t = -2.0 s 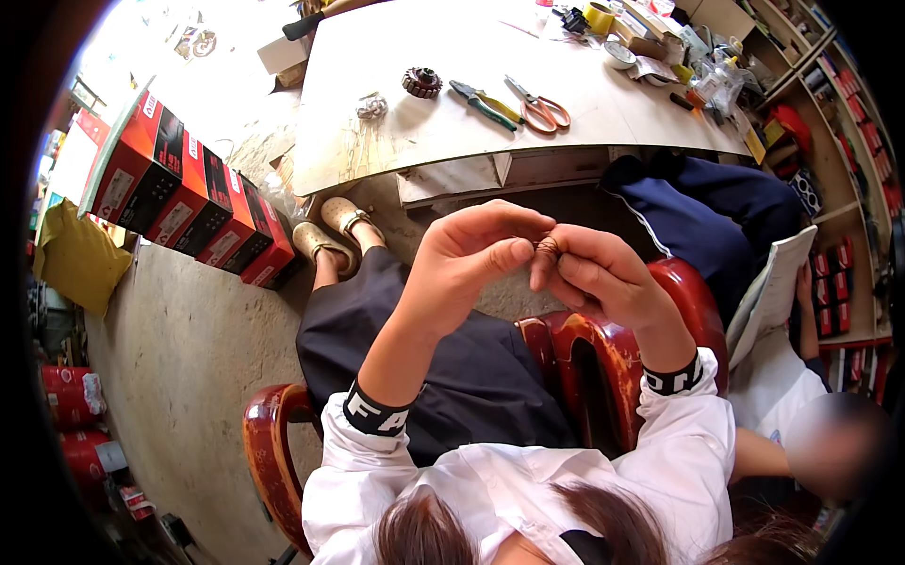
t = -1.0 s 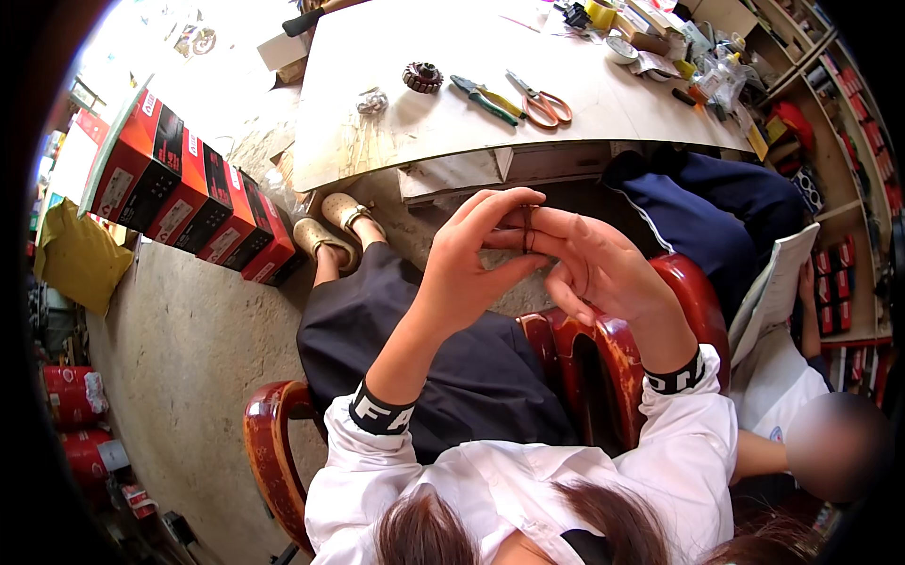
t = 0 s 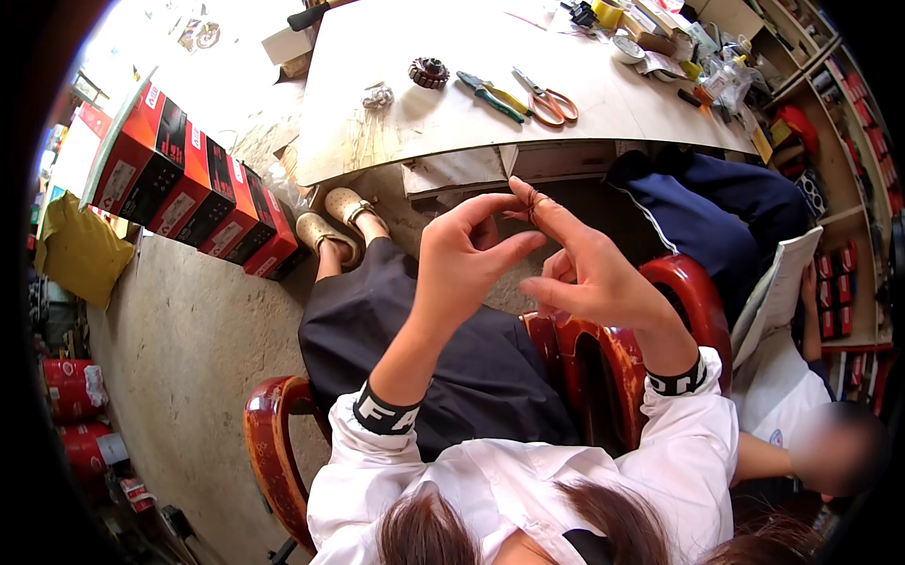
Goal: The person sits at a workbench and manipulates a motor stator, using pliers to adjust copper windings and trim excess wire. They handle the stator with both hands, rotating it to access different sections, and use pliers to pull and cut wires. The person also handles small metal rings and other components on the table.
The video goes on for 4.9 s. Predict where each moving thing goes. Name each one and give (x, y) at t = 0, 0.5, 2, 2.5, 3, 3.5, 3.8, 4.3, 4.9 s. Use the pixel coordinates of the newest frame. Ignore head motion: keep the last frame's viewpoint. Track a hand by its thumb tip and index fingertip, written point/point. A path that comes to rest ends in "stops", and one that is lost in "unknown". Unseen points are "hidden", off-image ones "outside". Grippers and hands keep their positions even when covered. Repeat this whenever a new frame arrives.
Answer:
coil of copper wire: (536, 206) (528, 203) (495, 188) (505, 214) (524, 215) (521, 224) (519, 229) (522, 238) (532, 218)
left hand: (532, 238)/(521, 212) (521, 215)/(518, 208) (493, 201)/(491, 198) (512, 226)/(501, 203) (524, 237)/(519, 193) (521, 251)/(525, 190) (513, 255)/(529, 193) (514, 262)/(530, 209) (520, 249)/(532, 198)
right hand: (534, 288)/(521, 192) (546, 261)/(516, 191) (547, 229)/(512, 194) (533, 234)/(510, 210) (529, 234)/(515, 219) (550, 227)/(511, 211) (551, 230)/(511, 214) (533, 248)/(501, 235) (535, 236)/(519, 229)

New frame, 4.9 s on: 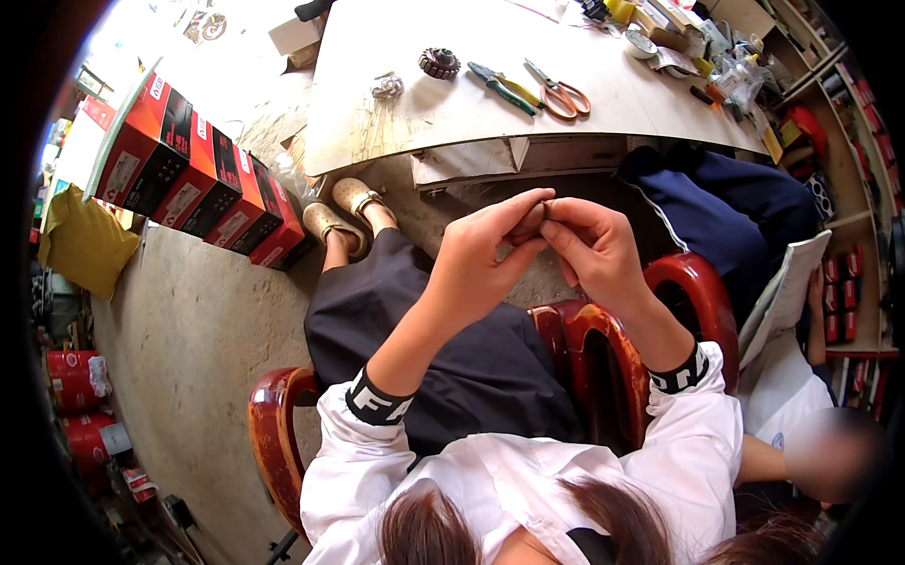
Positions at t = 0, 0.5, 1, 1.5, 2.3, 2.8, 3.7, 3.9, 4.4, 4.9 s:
coil of copper wire: (544, 212) (558, 193) (570, 188) (548, 195) (561, 226) (578, 209) (571, 211) (572, 212) (580, 225) (581, 240)
left hand: (532, 243)/(545, 192) (537, 236)/(535, 206) (535, 227)/(545, 242) (522, 212)/(521, 206) (533, 233)/(534, 228) (531, 224)/(532, 227) (559, 248)/(558, 245) (548, 240)/(560, 246) (546, 256)/(562, 255) (549, 264)/(559, 256)
right hand: (547, 231)/(531, 223) (573, 197)/(546, 172) (596, 197)/(552, 175) (555, 219)/(537, 192) (574, 224)/(551, 237) (600, 206)/(588, 211) (594, 212)/(575, 217) (594, 213)/(574, 220) (598, 231)/(577, 243) (594, 249)/(581, 263)

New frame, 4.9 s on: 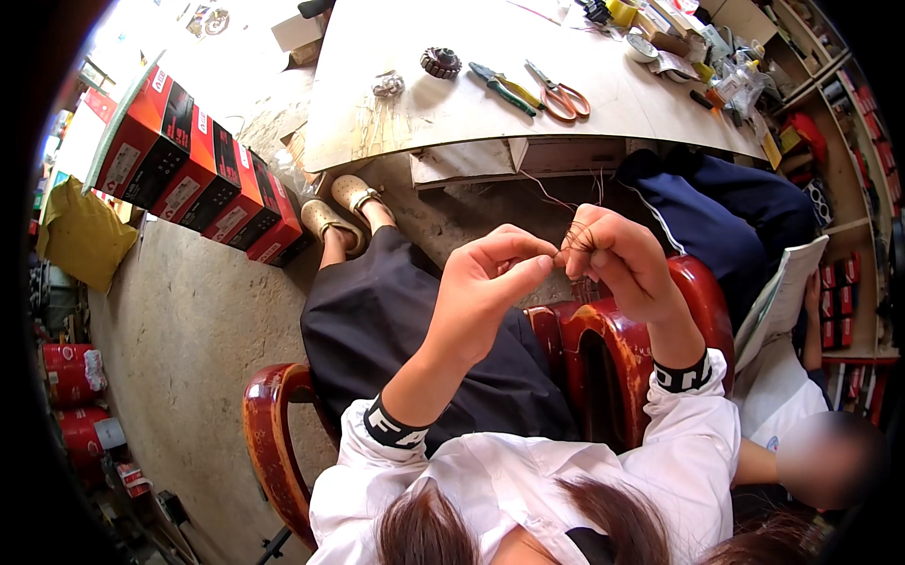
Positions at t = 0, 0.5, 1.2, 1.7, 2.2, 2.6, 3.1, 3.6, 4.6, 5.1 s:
coil of copper wire: (578, 239) (579, 231) (562, 216) (562, 215) (560, 214) (556, 213) (558, 214) (554, 220) (550, 227) (557, 193)
left hand: (546, 263)/(556, 255) (543, 273)/(554, 265) (538, 265)/(551, 246) (537, 263)/(546, 251) (541, 250)/(541, 240) (536, 239)/(528, 222) (541, 242)/(534, 223) (538, 250)/(535, 236) (527, 253)/(529, 232) (531, 228)/(532, 209)
right hand: (592, 248)/(579, 261) (598, 244)/(576, 251) (588, 212)/(578, 220) (589, 209)/(575, 216) (586, 210)/(575, 217) (589, 204)/(577, 208) (588, 210)/(582, 221) (585, 218)/(578, 230) (580, 219)/(570, 232) (583, 192)/(566, 190)

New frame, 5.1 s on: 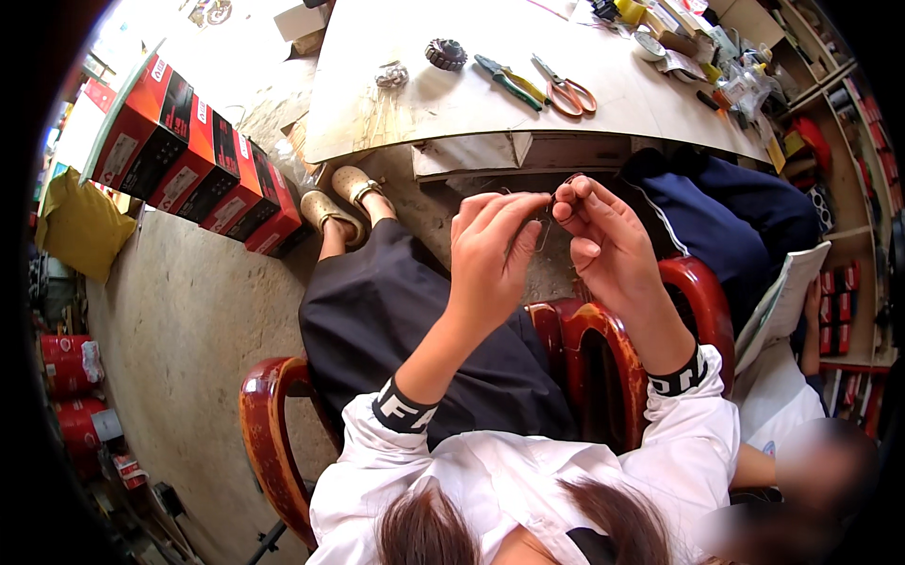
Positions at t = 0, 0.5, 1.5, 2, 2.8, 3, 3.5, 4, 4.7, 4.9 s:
coil of copper wire: (566, 191) (568, 222) (566, 195) (610, 181) (553, 219) (558, 201) (580, 188) (565, 234) (551, 194) (568, 190)
left hand: (537, 225)/(539, 206) (488, 182)/(493, 199) (535, 245)/(551, 226) (520, 248)/(533, 257) (530, 213)/(537, 215) (540, 239)/(554, 227) (529, 238)/(531, 239) (517, 225)/(523, 225) (532, 235)/(550, 228) (534, 240)/(556, 231)
right hand: (592, 191)/(575, 188) (577, 227)/(560, 242) (572, 200)/(548, 180) (626, 187)/(602, 175) (561, 234)/(541, 228) (568, 213)/(540, 193) (600, 188)/(568, 168) (580, 237)/(559, 239) (560, 195)/(535, 187) (580, 188)/(556, 177)

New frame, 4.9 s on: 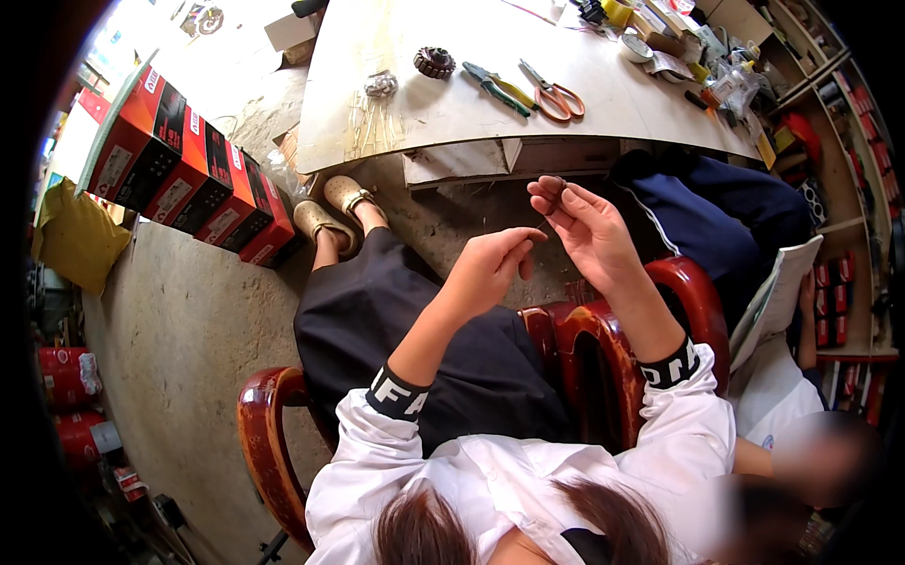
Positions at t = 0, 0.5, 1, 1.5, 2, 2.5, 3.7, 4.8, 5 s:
coil of copper wire: (557, 195) (552, 222) (531, 221) (575, 185) (579, 197) (534, 221) (564, 197) (537, 103) (551, 136)
left hand: (525, 246)/(546, 236) (508, 230)/(511, 228) (515, 220)/(511, 216) (522, 238)/(531, 232) (488, 220)/(496, 218) (508, 221)/(515, 216) (520, 199)/(526, 196) (505, 145)/(518, 140) (515, 131)/(513, 131)
right hand: (569, 193)/(544, 183) (562, 222)/(540, 224) (540, 223)/(525, 225) (583, 183)/(563, 176) (585, 192)/(566, 196) (541, 227)/(527, 229) (573, 196)/(553, 195) (547, 103)/(529, 94) (551, 131)/(532, 134)

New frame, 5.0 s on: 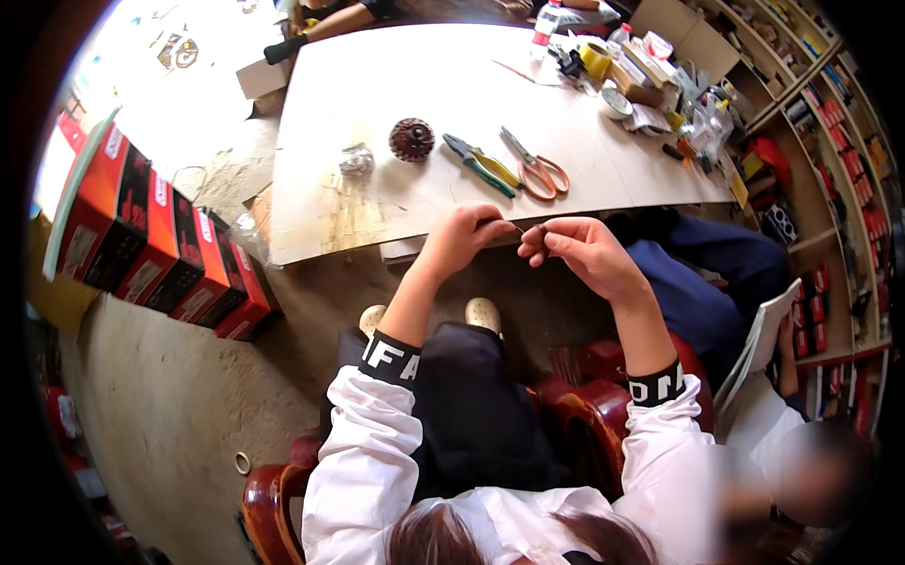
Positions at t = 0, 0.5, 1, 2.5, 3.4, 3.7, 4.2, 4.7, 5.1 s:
round motor stator: (412, 140) (412, 140) (412, 140) (424, 171) (468, 205) (476, 207) (444, 175) (391, 181) (427, 187)
coil of copper wire: (543, 236) (541, 201) (523, 197) (520, 192) (696, 177) (751, 195) (721, 245) (584, 340) hidden
left hand: (504, 226)/(500, 225) (521, 221)/(525, 212) (481, 209)/(487, 203) (439, 177)/(401, 167) (454, 214)/(460, 191) (467, 216)/(470, 202) (420, 189)/(437, 184) (375, 191)/(393, 185) (407, 200)/(420, 189)
right hand: (548, 240)/(527, 240) (546, 208)/(531, 197) (559, 164)/(522, 193) (533, 192)/(518, 187) (714, 178)/(709, 175) (769, 216)/(770, 210) (740, 256)/(733, 259) (588, 330)/(580, 346) (704, 213)/(706, 213)

